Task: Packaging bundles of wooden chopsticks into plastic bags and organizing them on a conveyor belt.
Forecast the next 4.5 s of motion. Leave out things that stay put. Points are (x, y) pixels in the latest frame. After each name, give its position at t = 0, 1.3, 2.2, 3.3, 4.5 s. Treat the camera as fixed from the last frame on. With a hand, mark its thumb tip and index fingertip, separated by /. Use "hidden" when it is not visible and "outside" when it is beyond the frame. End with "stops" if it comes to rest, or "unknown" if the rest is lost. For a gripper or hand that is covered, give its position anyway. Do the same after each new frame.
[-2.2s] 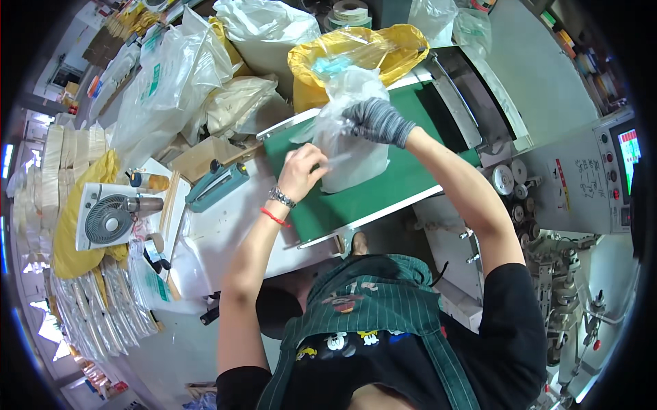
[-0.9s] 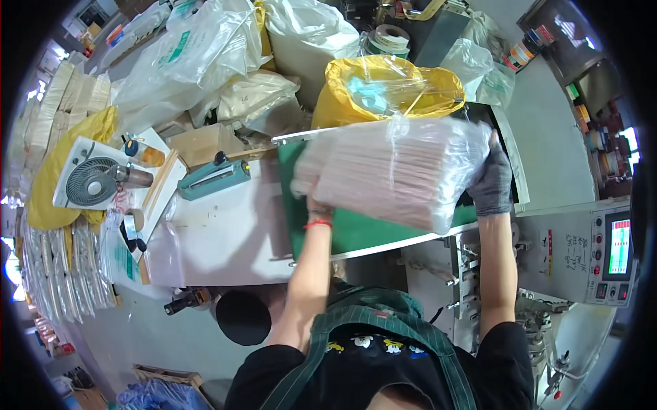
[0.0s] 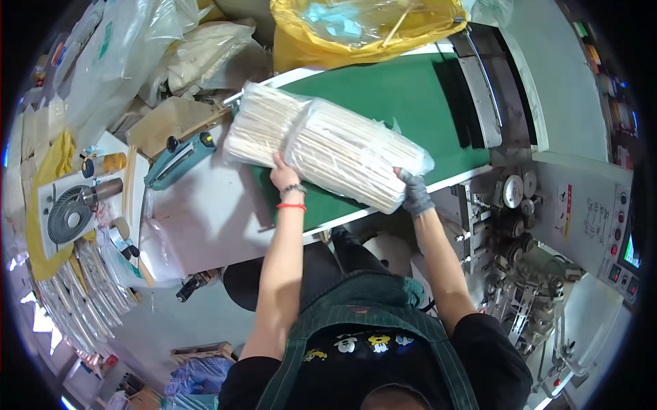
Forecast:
bagged bundle of chopsticks: (364, 164) (382, 175) (360, 168) (341, 200) (356, 201)
bundle of sleeved wooden chopsticks: (265, 125) (275, 118) (266, 111) (294, 105) (294, 135)
clear plastic bag: (279, 128) (290, 126) (280, 118) (306, 118) (301, 143)
left hand: (277, 151)/(290, 160) (319, 152)/(297, 140) (280, 170)/(281, 173) (336, 198)/(332, 192) (323, 250)/(321, 221)
right hand: (398, 172)/(398, 157) (406, 182)/(412, 176) (401, 204)/(402, 201) (306, 147)/(303, 136) (388, 231)/(375, 191)

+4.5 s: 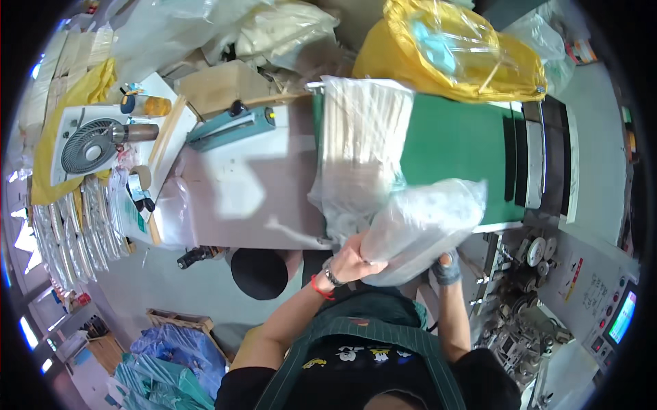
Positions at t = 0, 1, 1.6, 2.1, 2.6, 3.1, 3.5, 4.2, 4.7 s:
bagged bundle of chopsticks: (423, 228) (223, 80) (232, 85) stops
bundle of sleeved wooden chopsticks: (362, 138) (362, 138) (333, 154) (299, 153) stops
clear plastic bag: (359, 164) (359, 164) (321, 142) (293, 133) stops
small bunch of wrapped chopsticks: (167, 131) (167, 131) (188, 129) (222, 142) (407, 279) (398, 269) (426, 213) (435, 194) hidden
left hand: (380, 264)/(386, 236) (243, 103)/(237, 100) (187, 151)/(180, 145) (243, 160)/(247, 169) (392, 272)/(391, 269) (434, 198)/(433, 191) (440, 183)/(438, 180) (438, 188)/(437, 186) (412, 271)/(411, 269)
right hand: (444, 262)/(432, 222) (233, 70)/(238, 63) (302, 111)/(310, 98) (254, 201)/(269, 163) (378, 297)/(380, 296) (382, 285)/(386, 287) (408, 229)/(412, 230) (425, 193)/(423, 192) (420, 233)/(418, 230)

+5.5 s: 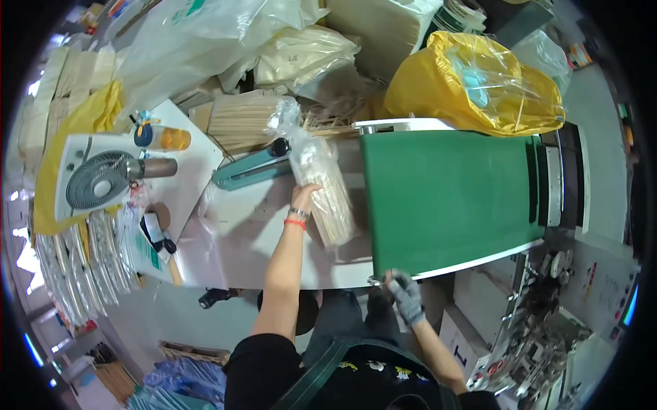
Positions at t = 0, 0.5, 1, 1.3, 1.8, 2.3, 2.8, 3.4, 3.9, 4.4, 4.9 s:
bundle of sleeved wooden chopsticks: (326, 195) (320, 192) (339, 183) (330, 176) (368, 196) (472, 197) (478, 189) (503, 209) (518, 211) (497, 205) (498, 202)
clear plastic bag: (318, 174) (311, 166) (322, 153) (310, 146) (343, 165) (454, 165) (469, 199) (501, 228) (518, 233) (492, 232) (490, 227)
left hand: (313, 187)/(313, 182) (301, 176)/(312, 174) (258, 169)/(254, 184) (288, 137)/(304, 125) (286, 139)/(288, 129) (292, 108)/(290, 93) (422, 215)/(418, 214) (445, 237)/(450, 234) (485, 249)/(493, 245) (449, 228)/(445, 234) (439, 240)/(434, 227)
right hand: (389, 281)/(388, 274) (309, 188)/(330, 151) (354, 180)/(352, 163) (351, 185)/(347, 155) (381, 209)/(382, 185) (477, 242)/(482, 207) (438, 253)/(436, 240) (452, 260)/(460, 254) (467, 239)/(468, 232) (462, 240)/(462, 230) (449, 247)/(453, 233)

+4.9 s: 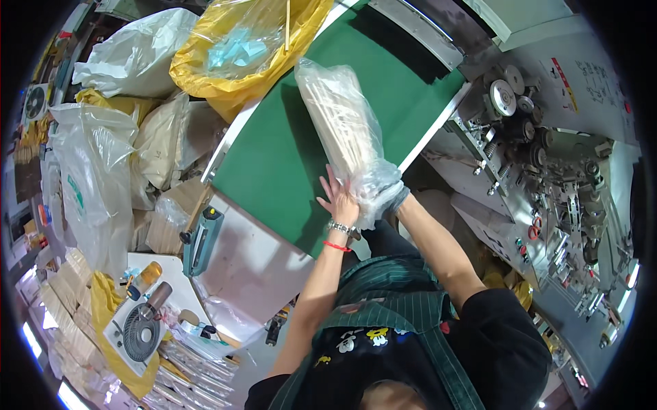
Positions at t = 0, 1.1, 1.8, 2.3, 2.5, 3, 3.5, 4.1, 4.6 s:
bundle of sleeved wooden chopsticks: (344, 123) (336, 131) (362, 128) (342, 126) (328, 135) (340, 144) (331, 141) (345, 156) (350, 156)
clear plastic bag: (357, 154) (255, 183) (293, 123) (312, 156) (308, 163) (293, 127) (282, 148) (295, 124) (290, 72)
left hand: (348, 185)/(341, 174) (209, 237)/(202, 231) (346, 124)/(340, 119) (317, 159)/(306, 150) (324, 157)/(322, 155) (306, 131)/(300, 126) (359, 181)/(317, 170) (362, 176)/(322, 151) (320, 164)/(280, 154)
right hand: (357, 187)/(352, 171) (389, 122)/(373, 104) (391, 142)/(372, 104) (374, 153)/(364, 130) (350, 167)/(345, 147) (367, 171)/(345, 168) (312, 79)/(318, 70) (361, 21)/(362, 21) (357, 28)/(340, 15)

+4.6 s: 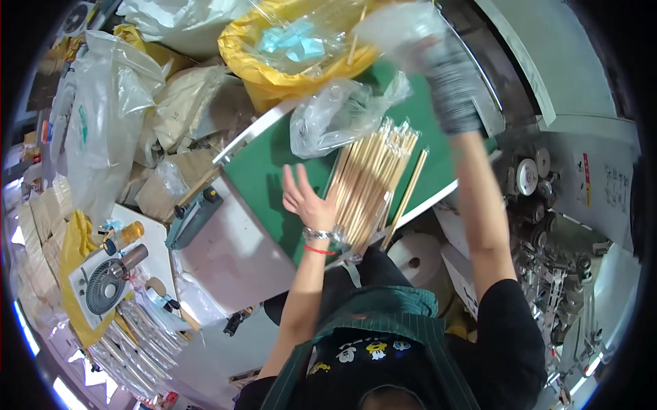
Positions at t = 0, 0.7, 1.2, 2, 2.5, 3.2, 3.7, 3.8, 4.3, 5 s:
bundle of sleeved wooden chopsticks: (372, 187) (372, 187) (372, 187) (358, 182) (388, 171) stops
clear plastic bag: (354, 92) (254, 27) (309, 48) (303, 45) stops
handful of sleeved chopsticks: hidden hidden hidden hidden (301, 188) (287, 197) (288, 196) (288, 196) (288, 199) (275, 197)
single bare chopstick: hidden hidden hidden hidden (358, 143) (341, 156) (340, 177) (341, 177) hidden hidden
left hand: (341, 185)/(307, 165) (292, 172)/(267, 163) (287, 172)/(262, 163) (349, 187)/(342, 181) (306, 196)/(306, 192) (293, 203)/(286, 197) (293, 203)/(287, 196) (293, 203)/(287, 196) (293, 204)/(288, 197) (270, 193)/(273, 186)
right hand: (427, 71)/(416, 51) outside (319, 41)/(319, 29) (375, 179)/(396, 154) (336, 193)/(336, 185) (344, 174)/(347, 177) (341, 174)/(347, 178) (341, 174)/(347, 178) (326, 78)/(343, 82) (313, 89)/(312, 83)

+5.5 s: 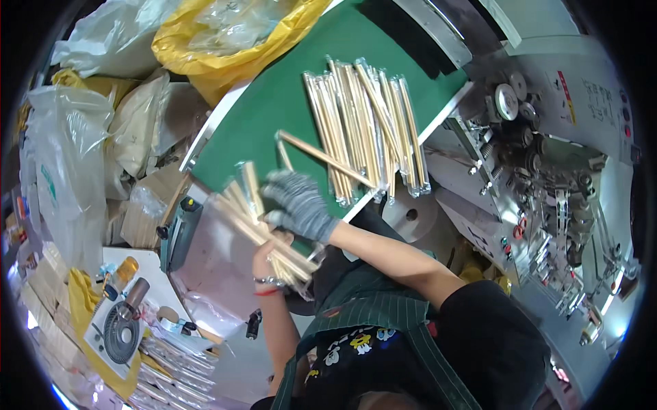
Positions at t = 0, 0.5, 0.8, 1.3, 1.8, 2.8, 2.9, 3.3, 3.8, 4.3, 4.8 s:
handful of sleeved chopsticks: (262, 234) (272, 287) (261, 294) (251, 275) (241, 300) (242, 263) (233, 272) (235, 293) (243, 247) (253, 238) (251, 242)
left hand: (271, 244)/(267, 227) (283, 301)/(280, 297) (279, 323)/(273, 314) (247, 282)/(255, 268) (273, 317)/(261, 298) (272, 285)/(266, 261) (265, 286)/(258, 267) (242, 300)/(239, 280) (241, 261)/(251, 248) (250, 246)/(260, 233) (251, 251)/(256, 237)
right hand: (278, 211)/(278, 187) (394, 141)/(401, 129) (357, 206)/(344, 184) (288, 301)/(274, 301) (349, 143)/(363, 121) (303, 288)/(284, 269) (305, 276)/(287, 262) (290, 214)/(284, 191) (334, 203)/(340, 197) (365, 143)/(379, 129) (395, 123)/(397, 118)

